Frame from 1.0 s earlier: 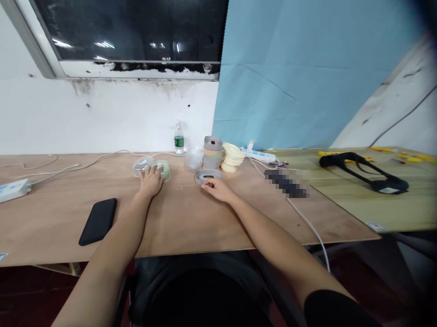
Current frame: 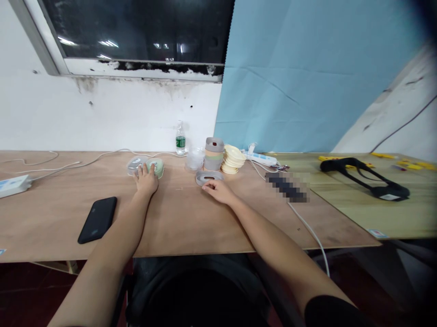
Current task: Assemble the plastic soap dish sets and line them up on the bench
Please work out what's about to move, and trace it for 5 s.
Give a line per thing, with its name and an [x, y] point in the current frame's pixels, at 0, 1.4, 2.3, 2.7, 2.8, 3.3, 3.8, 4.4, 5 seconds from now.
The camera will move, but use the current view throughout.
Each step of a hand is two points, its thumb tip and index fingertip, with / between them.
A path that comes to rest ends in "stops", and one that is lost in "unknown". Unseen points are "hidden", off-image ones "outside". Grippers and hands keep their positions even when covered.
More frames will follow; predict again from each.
left hand: [157, 176]/[153, 164] [166, 180]/[161, 167] [171, 179]/[160, 165] [176, 182]/[166, 172] [175, 181]/[165, 172] [172, 181]/[165, 178] stops
right hand: [203, 187]/[204, 190] [203, 187]/[203, 190] [208, 181]/[207, 183] [241, 159]/[240, 158] [240, 160]/[241, 157] [238, 167]/[240, 161] [237, 168]/[242, 158] [237, 167]/[243, 157] [238, 164]/[239, 159]

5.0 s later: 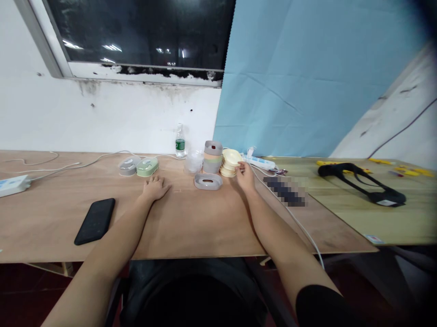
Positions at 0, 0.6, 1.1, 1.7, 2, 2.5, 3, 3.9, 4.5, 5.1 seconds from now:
grey slotted soap tray: [208, 182] [208, 182] [208, 182] [208, 182] [208, 182] [208, 182] [208, 182] [207, 181] [208, 182] [202, 176]
cream soap dish base: [232, 156] [231, 151] [187, 184] [190, 188] [189, 190] [188, 190] [187, 192] stops
left hand: [171, 184]/[164, 181] [171, 185]/[165, 180] [181, 186]/[179, 173] [180, 181]/[179, 181] [181, 182]/[178, 184] [181, 183]/[178, 185] [181, 184]/[179, 185] [178, 186]/[178, 189] [175, 191]/[181, 182] [185, 188]/[180, 168]
right hand: [236, 168]/[238, 163] [230, 170]/[236, 168] [201, 188]/[202, 186] [200, 186]/[204, 191] [199, 188]/[205, 194] [198, 190]/[207, 196] [198, 191]/[207, 197] [216, 178]/[216, 179] [213, 190]/[215, 182] [210, 182]/[213, 180]

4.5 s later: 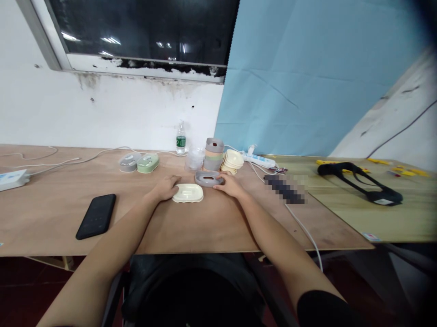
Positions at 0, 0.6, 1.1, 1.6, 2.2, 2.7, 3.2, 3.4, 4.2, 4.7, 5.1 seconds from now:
grey slotted soap tray: [209, 179] [204, 173] [192, 180] [190, 189] stops
clear plastic lid: [195, 154] [195, 154] [195, 154] [195, 154] [195, 154] [194, 156] [193, 157] [193, 155] [190, 174] [190, 184] [190, 186]
left hand: [176, 188]/[182, 179] [186, 184]/[182, 165] [181, 177]/[178, 162] [180, 186]/[179, 184] [182, 183]/[181, 185] [182, 183]/[181, 185] [182, 183]/[181, 186] [182, 184]/[181, 185] [182, 174]/[177, 161] [183, 176]/[182, 174] [183, 180]/[181, 180]
right hand: [214, 187]/[216, 179] [211, 179]/[214, 177] [205, 178]/[206, 169] [199, 184]/[199, 188] [203, 175]/[205, 179] [195, 159]/[196, 154] [199, 159]/[198, 158] [198, 157]/[199, 154] [204, 173]/[203, 185] [203, 176]/[206, 192] [201, 180]/[207, 195]

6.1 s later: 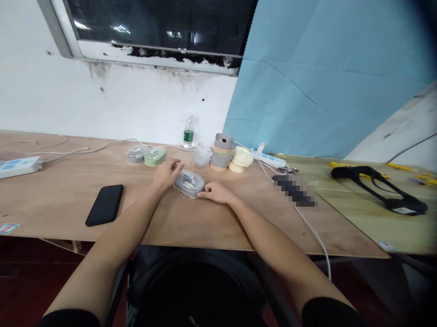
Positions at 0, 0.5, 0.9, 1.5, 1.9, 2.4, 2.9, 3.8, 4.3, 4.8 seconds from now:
grey slotted soap tray: [189, 184] [186, 180] [171, 166] [171, 165] [170, 165] [173, 160] stops
clear plastic lid: [189, 180] [187, 176] [171, 163] [170, 161] [170, 161] [173, 156] stops
left hand: [183, 164]/[181, 162] [193, 178]/[190, 171] [171, 165]/[174, 161] [177, 168]/[172, 161] [175, 169]/[172, 161] [169, 170]/[161, 158] [170, 168]/[162, 156] [171, 168]/[160, 157] [161, 150]/[150, 145] [169, 157]/[153, 153]
right hand: [197, 195]/[210, 196] [198, 193]/[209, 195] [198, 192]/[210, 195] [198, 192]/[209, 195] [198, 192]/[209, 196] [198, 192]/[209, 196] [199, 192]/[209, 196] [206, 182]/[210, 187] [214, 179]/[218, 184] [213, 179]/[216, 185]

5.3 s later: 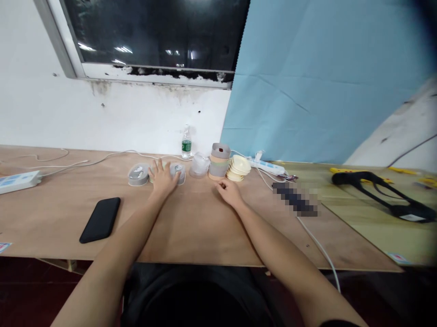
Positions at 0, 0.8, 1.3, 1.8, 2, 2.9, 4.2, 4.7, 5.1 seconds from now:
cream soap dish base: [240, 163] [239, 164] [253, 159] [204, 194] [199, 208] [199, 203] [195, 205] stops
clear plastic lid: [200, 161] [200, 161] [200, 161] [200, 161] [200, 161] [200, 161] [198, 177] [197, 190] [201, 183]
left hand: [179, 173]/[169, 164] [195, 199]/[195, 192] [196, 200]/[195, 192] [192, 182]/[194, 177] [200, 199]/[199, 187] [186, 196]/[194, 190] [190, 181]/[187, 169] [191, 180]/[191, 178] [192, 182]/[190, 177]
right hand: [216, 184]/[217, 188] [241, 172]/[247, 166] [247, 171]/[249, 170] [208, 187]/[211, 175] [198, 196]/[198, 192] [205, 184]/[207, 186] [212, 183]/[208, 189] [206, 185]/[206, 181] [213, 179]/[210, 181]

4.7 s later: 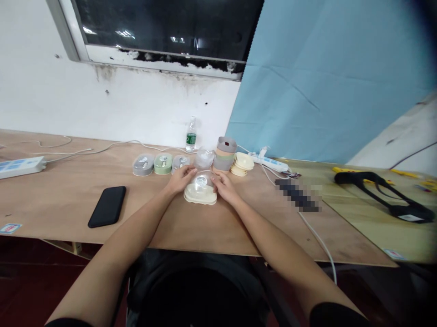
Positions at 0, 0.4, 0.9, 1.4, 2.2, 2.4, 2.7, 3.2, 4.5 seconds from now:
grey slotted soap tray: [227, 144] [227, 144] [227, 144] [227, 133] [203, 181] [203, 182] [201, 186] [201, 193] [202, 194]
left hand: [197, 171]/[196, 169] [197, 173]/[195, 169] [201, 187]/[199, 181] [202, 183]/[201, 177] [196, 175]/[194, 180] [195, 175]/[191, 183] [193, 177]/[188, 183] [194, 183]/[189, 187] [195, 183]/[192, 187]
right hand: [211, 178]/[210, 174] [219, 172]/[215, 174] [225, 164]/[226, 160] [228, 151]/[226, 150] [216, 173]/[211, 173] [216, 174]/[215, 183] [216, 180]/[218, 192] [216, 185]/[220, 194] [217, 181]/[219, 182]

